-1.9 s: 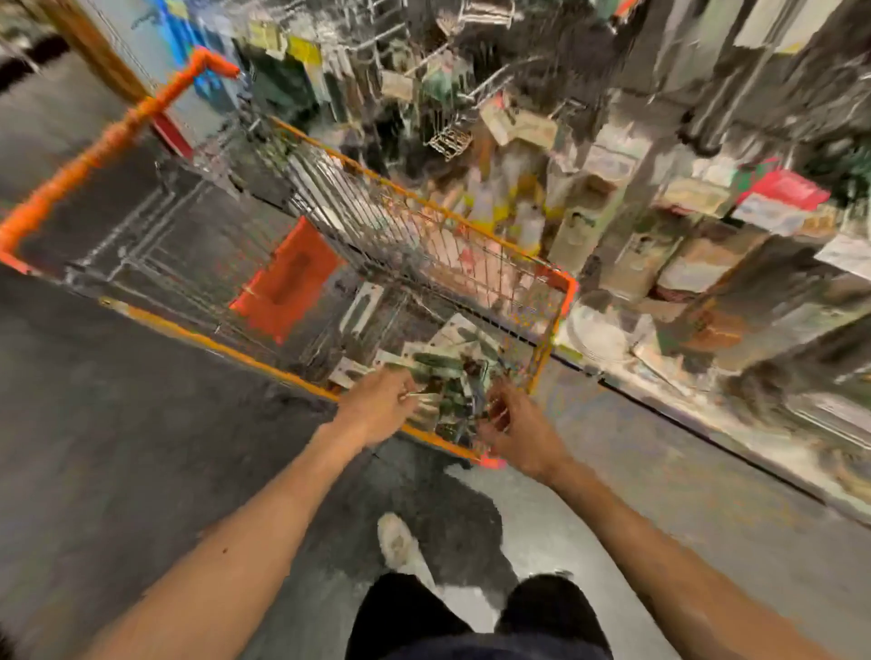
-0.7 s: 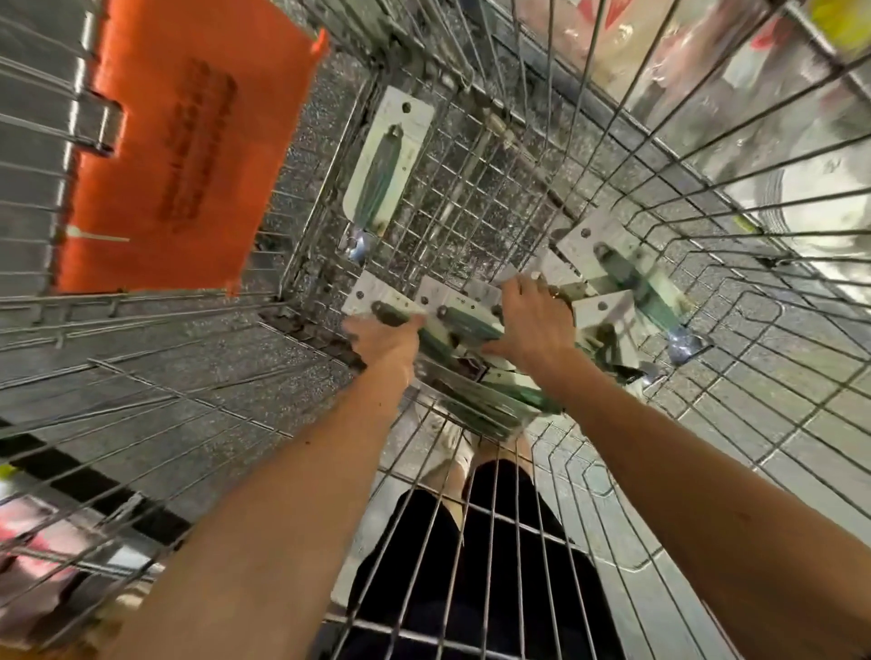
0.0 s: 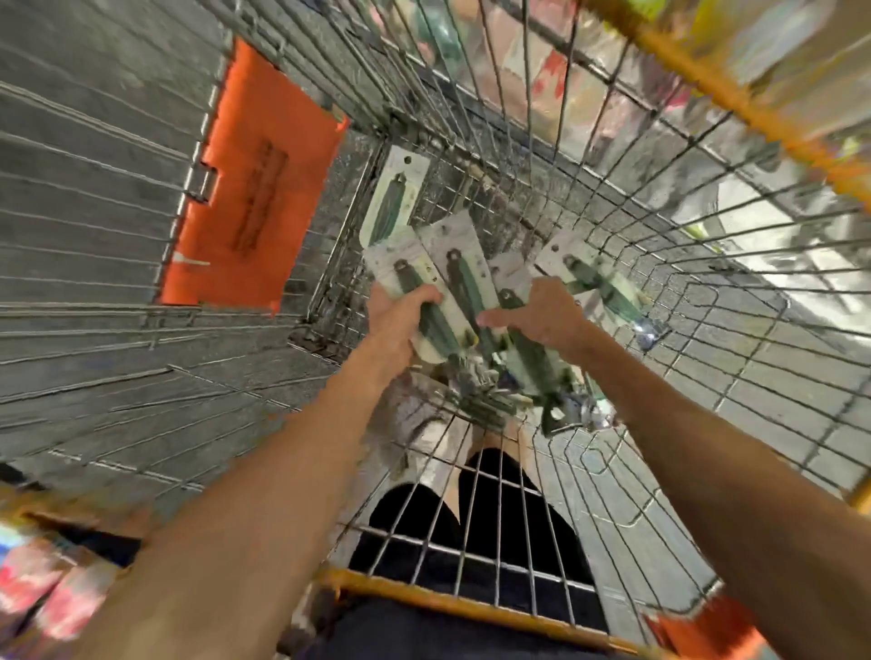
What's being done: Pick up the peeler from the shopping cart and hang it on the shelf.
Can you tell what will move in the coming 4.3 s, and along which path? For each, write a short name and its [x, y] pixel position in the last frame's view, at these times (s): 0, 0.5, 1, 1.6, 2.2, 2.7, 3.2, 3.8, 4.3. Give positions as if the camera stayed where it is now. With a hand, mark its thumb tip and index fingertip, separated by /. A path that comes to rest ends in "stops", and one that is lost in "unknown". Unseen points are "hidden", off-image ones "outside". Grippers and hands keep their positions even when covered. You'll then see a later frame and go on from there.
green-handled peeler on card: [423, 308] [379, 437] hidden hidden hidden hidden hidden hidden hidden
pair of green-handled peelers on cards: [493, 310] outside hidden hidden hidden hidden hidden hidden hidden
left hand: [439, 300]/[417, 285] [456, 473]/[417, 388] unknown
right hand: [478, 320]/[523, 315] [506, 593]/[528, 530] unknown

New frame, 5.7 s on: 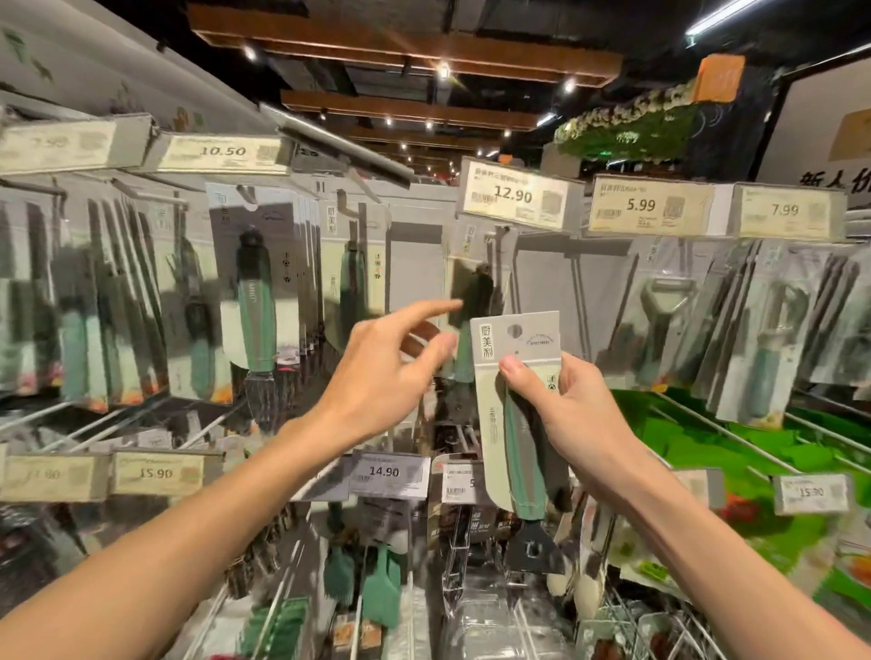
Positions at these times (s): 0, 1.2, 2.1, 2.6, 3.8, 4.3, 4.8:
pair of green-handled peelers on cards: [524, 435] [353, 326] [354, 309] [344, 320] stops
left hand: [452, 334]/[461, 288] [344, 277]/[343, 232] [351, 309]/[359, 275] outside unknown
right hand: [501, 362]/[489, 355] [342, 320]/[362, 273] [395, 362]/[404, 330] outside outside outside outside

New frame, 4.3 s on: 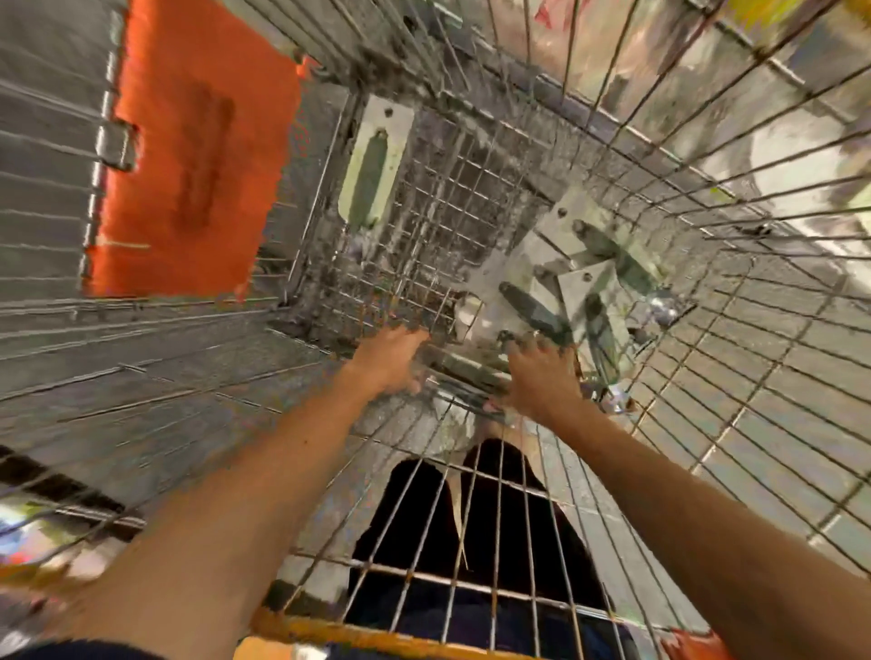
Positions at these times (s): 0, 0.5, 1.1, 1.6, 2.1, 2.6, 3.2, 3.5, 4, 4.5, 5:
green bottle opener in packet: [460, 374] [465, 372] [457, 288] [211, 378] hidden hidden hidden hidden hidden hidden hidden
green bottle opener in packet: hidden hidden [493, 290] [358, 319] hidden hidden hidden hidden hidden hidden hidden
green-handled peeler on card: hidden hidden [531, 362] [359, 584] hidden hidden hidden hidden hidden hidden hidden
left hand: [418, 387]/[422, 333] [441, 373]/[442, 341] [444, 246]/[426, 206] [268, 395]/[244, 307] unknown
right hand: [487, 401]/[507, 340] [495, 405]/[513, 352] [499, 337]/[486, 307] [246, 567]/[270, 480] unknown

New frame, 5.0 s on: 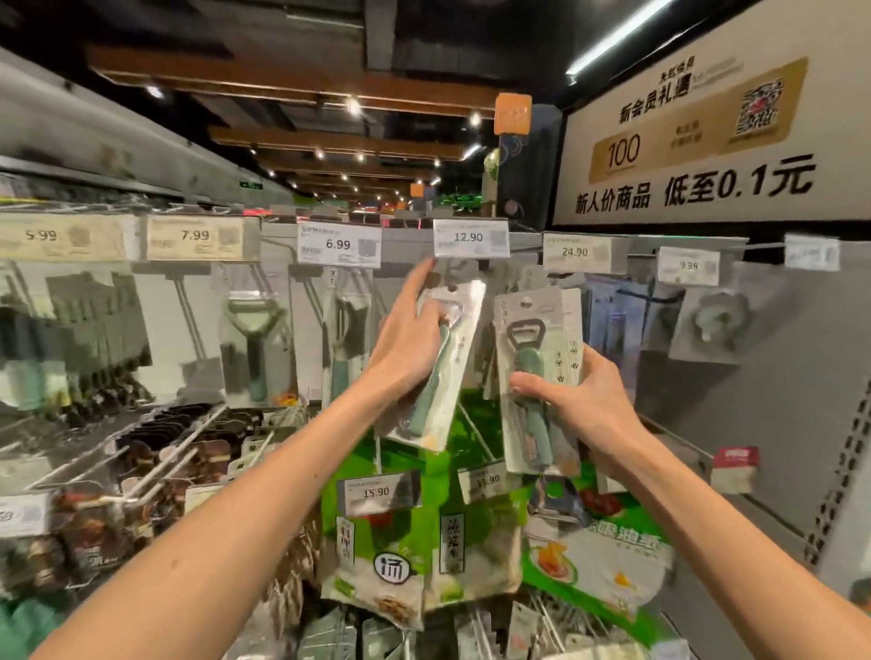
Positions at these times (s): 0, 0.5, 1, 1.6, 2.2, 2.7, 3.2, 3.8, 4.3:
green bottle opener in packet: [438, 365] [446, 337] [466, 335] [466, 335] hidden hidden hidden hidden hidden
green bottle opener in packet: [533, 381] [531, 371] [528, 373] [489, 388] [434, 367] [456, 334] [458, 332] [458, 332] hidden
green-handled peeler on card: [569, 395] [565, 381] [563, 386] [532, 414] [543, 395] [547, 382] [549, 385] [432, 457] outside
hinged price tag holder with white 12.90 label: [471, 238] [475, 201] [475, 201] [476, 238] [477, 237] [479, 199] [476, 200] [479, 239] hidden
left hand: [437, 299]/[431, 251] [454, 291]/[445, 209] [463, 293]/[443, 211] [483, 343]/[468, 345] [460, 310]/[441, 246] [470, 283]/[460, 192] [469, 296]/[449, 199] [410, 396]/[410, 379] outside
right hand: [512, 378]/[533, 349] [513, 372]/[524, 337] [507, 375]/[518, 337] [475, 402]/[484, 354] [522, 351]/[514, 343] [524, 332]/[517, 324] [529, 339]/[521, 329] [416, 418]/[403, 406] [9, 498]/[24, 436]

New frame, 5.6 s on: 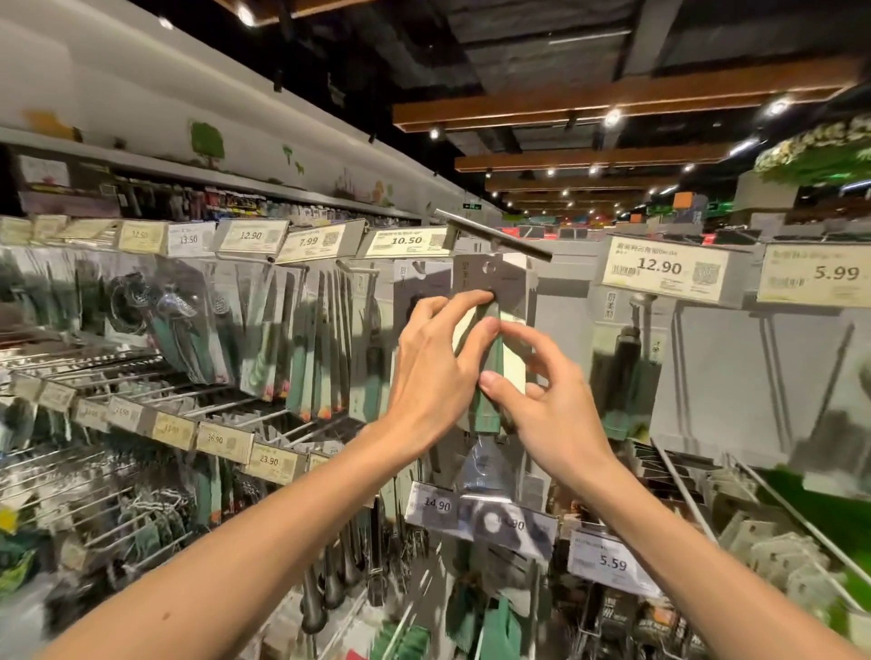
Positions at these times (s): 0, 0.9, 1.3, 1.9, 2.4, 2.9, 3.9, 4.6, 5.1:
green-handled peeler on card: [489, 370] [502, 351] [489, 354] stops
left hand: [490, 315]/[490, 290] [492, 346]/[494, 323] [473, 453]/[450, 470] outside outside outside outside outside outside
right hand: [480, 372]/[491, 318] [514, 382]/[534, 348] [522, 533]/[555, 545] outside outside outside outside outside outside

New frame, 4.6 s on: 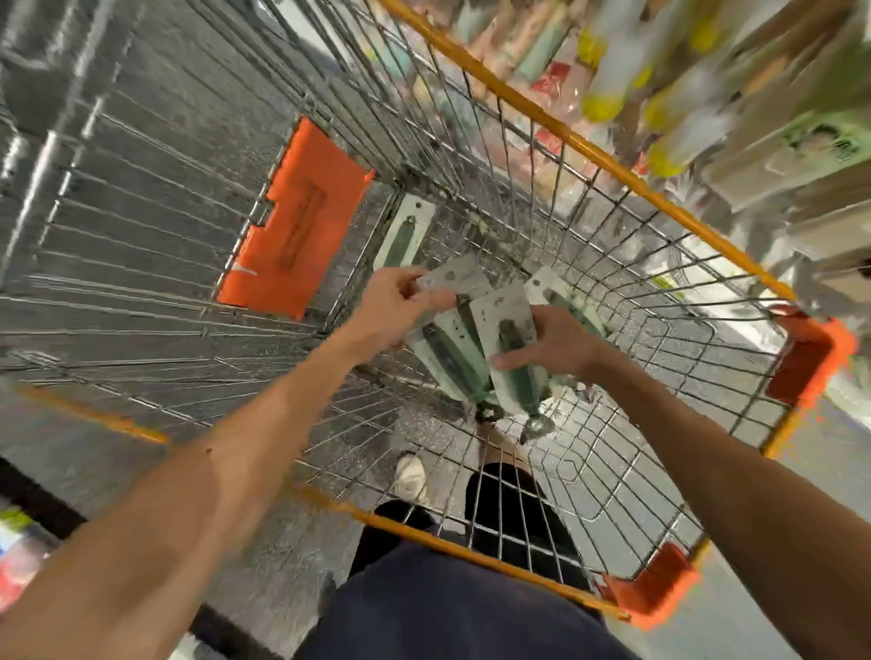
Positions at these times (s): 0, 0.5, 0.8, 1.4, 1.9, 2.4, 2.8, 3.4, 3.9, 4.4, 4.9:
green-handled peeler on card: [449, 351] [96, 581] outside hidden hidden hidden hidden hidden hidden hidden hidden
pair of green-handled peelers on cards: [506, 351] [257, 531] outside hidden hidden hidden hidden hidden hidden hidden hidden
left hand: [453, 296]/[440, 302] outside unknown
right hand: [496, 370]/[496, 342] [161, 608]/[167, 529] outside unknown

